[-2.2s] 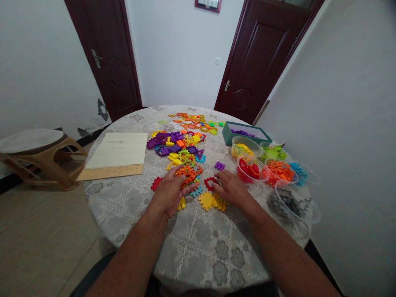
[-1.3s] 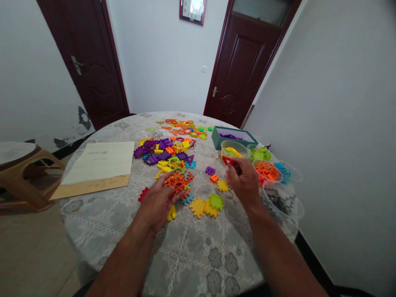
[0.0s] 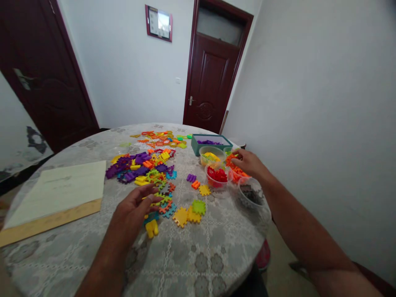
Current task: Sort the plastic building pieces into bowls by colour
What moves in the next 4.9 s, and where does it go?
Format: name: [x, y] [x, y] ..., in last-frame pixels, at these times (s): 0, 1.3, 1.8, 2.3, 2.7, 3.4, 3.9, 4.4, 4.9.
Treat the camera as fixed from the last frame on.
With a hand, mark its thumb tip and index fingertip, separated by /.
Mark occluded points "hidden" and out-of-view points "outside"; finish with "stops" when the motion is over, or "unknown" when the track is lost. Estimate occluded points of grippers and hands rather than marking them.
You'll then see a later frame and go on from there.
lime green square tile: [199, 207] [198, 211] [197, 209] [196, 212] [233, 152] hidden hidden hidden hidden
yellow square tile: [193, 215] [193, 215] [191, 203] [180, 213] [171, 206] [155, 197] [154, 197] [156, 200] [155, 201]
left hand: [158, 193]/[155, 187] [129, 197]/[131, 190] [168, 204]/[168, 194] [178, 210]/[179, 210] [168, 204]/[168, 203] [155, 198]/[152, 196] [155, 202]/[154, 194] [155, 206]/[157, 194] [154, 207]/[156, 193]
right hand: [232, 161]/[231, 156] [197, 220]/[192, 207] [195, 206]/[195, 205] [197, 216]/[195, 214] [235, 155]/[234, 151] [221, 167]/[216, 165] [206, 199]/[201, 189] [204, 200]/[200, 190] [184, 230]/[176, 214]

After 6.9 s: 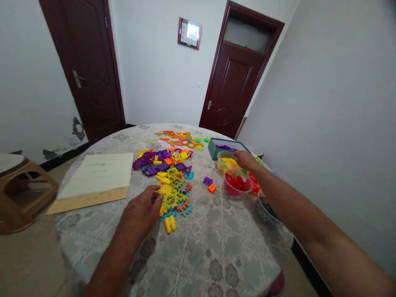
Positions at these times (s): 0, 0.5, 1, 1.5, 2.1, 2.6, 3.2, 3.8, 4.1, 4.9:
lime green building piece: hidden [226, 159] [255, 158] hidden hidden hidden hidden hidden hidden hidden
lime green building piece: hidden hidden hidden hidden hidden [228, 157] [252, 151] hidden hidden hidden
left hand: [160, 196]/[161, 190] [164, 197]/[164, 192] [166, 198]/[164, 194] [167, 198]/[166, 196] [166, 200]/[165, 196] [166, 200]/[165, 196] [164, 200]/[163, 195] [163, 199]/[161, 194] [158, 201]/[157, 194] [163, 228]/[164, 205]
right hand: [234, 158]/[232, 157] [229, 156]/[228, 158] [259, 156]/[258, 156] [253, 152]/[251, 151] [226, 165]/[223, 163] [228, 160]/[231, 158] [250, 152]/[252, 149] [251, 152]/[248, 150] [230, 167]/[224, 167] [183, 211]/[180, 200]

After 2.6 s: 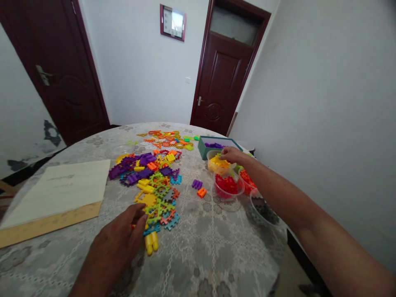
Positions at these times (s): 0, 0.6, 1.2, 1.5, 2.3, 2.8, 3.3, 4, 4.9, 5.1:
lime green building piece: [218, 157] [243, 149] hidden hidden hidden hidden hidden hidden hidden hidden
bunch of lime green frame pieces: [156, 210] [156, 210] [156, 210] [156, 210] [156, 210] [171, 215] [169, 210] [161, 207] [140, 214] [133, 214]
left hand: [145, 216]/[146, 210] [143, 216]/[144, 210] [141, 216]/[141, 209] [135, 219]/[136, 208] [144, 250]/[146, 220] [167, 232]/[165, 221] [165, 212]/[163, 211] [165, 213]/[161, 207] [138, 210]/[134, 201] [142, 220]/[140, 199]
right hand: [219, 160]/[222, 158] [241, 150]/[243, 146] [242, 149]/[239, 147] [219, 170]/[213, 170] [169, 225]/[165, 212] [182, 216]/[179, 215] [180, 217]/[177, 215] [179, 213]/[172, 203] [159, 213]/[155, 211] [148, 227]/[140, 224]

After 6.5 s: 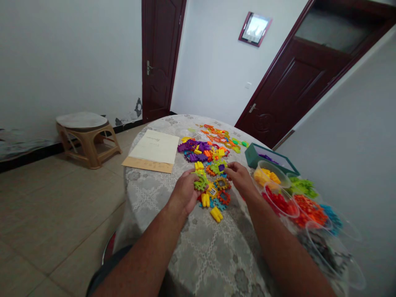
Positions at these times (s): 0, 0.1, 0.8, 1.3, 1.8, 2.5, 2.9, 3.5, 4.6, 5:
bunch of lime green frame pieces: [201, 181] [201, 180] [211, 178] [261, 182] [302, 181] [300, 183] hidden hidden hidden hidden
lime green square tile: hidden hidden hidden [217, 166] [217, 166] [217, 166] [217, 166] hidden [318, 175] [300, 175]
left hand: [201, 178]/[199, 169] [201, 172]/[202, 170] [217, 182]/[214, 169] [237, 191]/[229, 182] [231, 188]/[224, 184] [229, 188]/[222, 184] [203, 167]/[198, 165] [194, 164]/[191, 163] [203, 169]/[198, 166] [207, 171]/[201, 169]
right hand: [225, 169]/[226, 170] [222, 173]/[221, 173] [211, 182]/[212, 178] [266, 183]/[261, 171] [304, 181]/[307, 175] [313, 187]/[311, 181] [268, 173]/[264, 170] unknown

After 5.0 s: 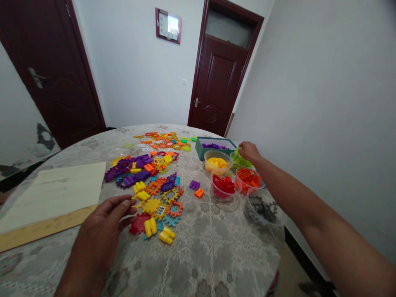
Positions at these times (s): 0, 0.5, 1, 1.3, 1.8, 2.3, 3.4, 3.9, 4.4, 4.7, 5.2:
purple square tile: [168, 183] [168, 183] [168, 183] [165, 187] [164, 192] [161, 193] [128, 216] [98, 217] [100, 217] [96, 220] [87, 217]
yellow double-peg block: [150, 227] [150, 227] [150, 227] [150, 227] [150, 227] [150, 227] [150, 227] [150, 227] [152, 227] [162, 221] hidden
left hand: [134, 201]/[131, 199] [123, 202]/[121, 200] [114, 202]/[114, 199] [114, 202]/[116, 200] [119, 204]/[122, 201] [135, 203]/[138, 198] [139, 213]/[139, 202] [110, 219]/[107, 207] [112, 217]/[107, 207] [112, 217]/[105, 206] [100, 211]/[97, 202]
right hand: [240, 151]/[239, 148] [236, 148]/[233, 147] [182, 184]/[178, 176] [168, 186]/[172, 179] [170, 189]/[169, 186] [170, 189]/[172, 187] [189, 190]/[181, 187] [160, 233]/[155, 222] [153, 233]/[151, 230] [169, 219]/[165, 214] [164, 247]/[167, 231]

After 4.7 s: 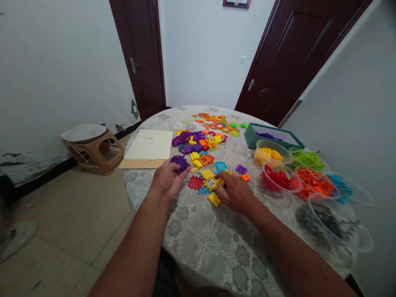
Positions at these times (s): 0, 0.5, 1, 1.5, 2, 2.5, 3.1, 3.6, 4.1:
purple square tile: [179, 163] [173, 160] [174, 156] [178, 156] [177, 156] [179, 157] [184, 161] [189, 163] [183, 162]
yellow double-peg block: [214, 199] [214, 197] [231, 181] hidden hidden hidden hidden hidden hidden
yellow square frame piece: [226, 174] [226, 174] [226, 174] [226, 174] [226, 174] [227, 174] [224, 172] [222, 174] [208, 191]
left hand: [182, 167]/[178, 159] [175, 161]/[173, 154] [175, 157]/[173, 151] [179, 155]/[177, 149] [177, 155]/[175, 150] [178, 156]/[177, 152] [186, 161]/[184, 156] [190, 163]/[187, 157] [185, 161]/[183, 156]
right hand: [218, 185]/[214, 181] [212, 204]/[213, 194] [235, 185]/[228, 177] [275, 148]/[270, 143] [235, 168]/[233, 161] [226, 178]/[227, 166] [229, 171]/[228, 168] [226, 176]/[222, 168] [215, 186]/[213, 181]

